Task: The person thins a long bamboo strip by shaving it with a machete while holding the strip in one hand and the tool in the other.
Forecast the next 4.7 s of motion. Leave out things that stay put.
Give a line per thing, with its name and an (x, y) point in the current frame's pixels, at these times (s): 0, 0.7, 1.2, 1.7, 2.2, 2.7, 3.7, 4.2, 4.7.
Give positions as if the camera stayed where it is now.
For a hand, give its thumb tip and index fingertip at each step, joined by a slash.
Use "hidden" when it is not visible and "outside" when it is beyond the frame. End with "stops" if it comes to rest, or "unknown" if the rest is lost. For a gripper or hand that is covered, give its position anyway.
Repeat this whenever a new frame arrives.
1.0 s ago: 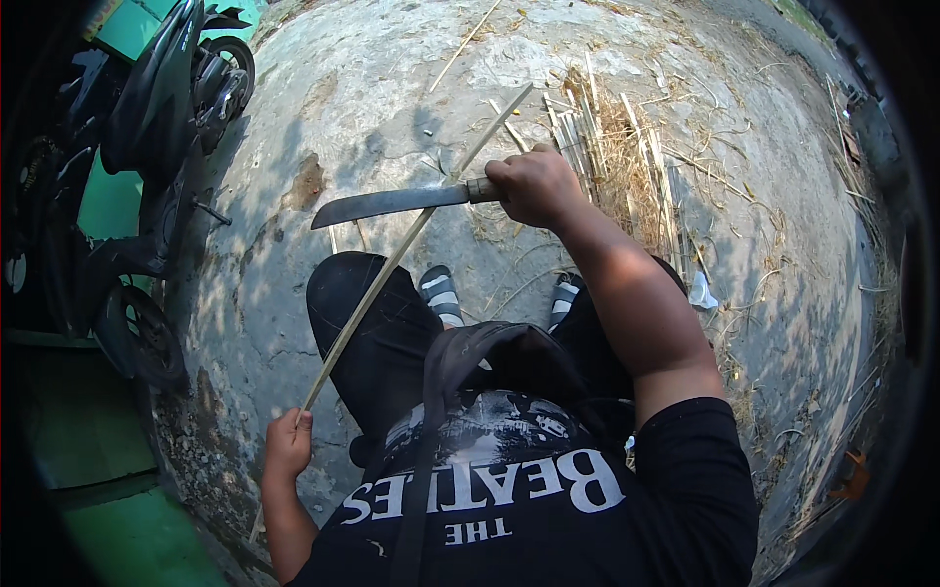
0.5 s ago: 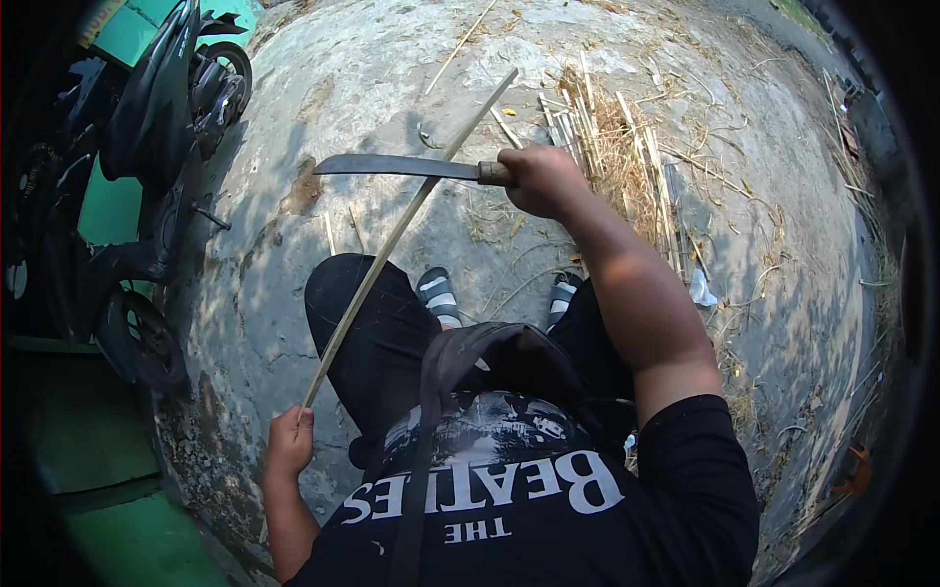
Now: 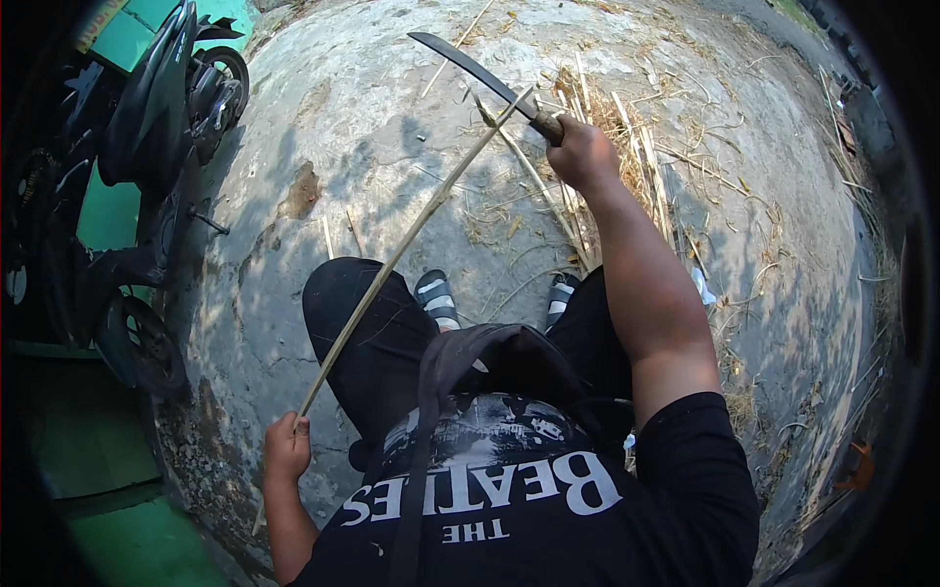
machete with wooden handle: (492, 82) (513, 79) (511, 89) (490, 60) (421, 153) (392, 219) (379, 217) (400, 205) (372, 240)
long bamboo strip: (386, 270) (391, 268) (348, 256) (388, 227) (393, 220) (397, 233) (387, 237) (409, 233) (396, 224)
left hand: (307, 415)/(296, 432) (308, 405)/(297, 423) (283, 425)/(279, 443) (328, 385)/(325, 406) (341, 370)/(333, 392) (341, 360)/(331, 383) (337, 402)/(333, 417) (345, 375)/(334, 399) (343, 363)/(342, 392)
right hand: (556, 143)/(555, 131) (570, 144)/(569, 128) (575, 136)/(575, 133) (547, 141)/(548, 127) (507, 183)/(498, 176) (479, 218)/(479, 211) (468, 209)/(469, 207) (489, 204)/(485, 200) (461, 226)/(461, 223)

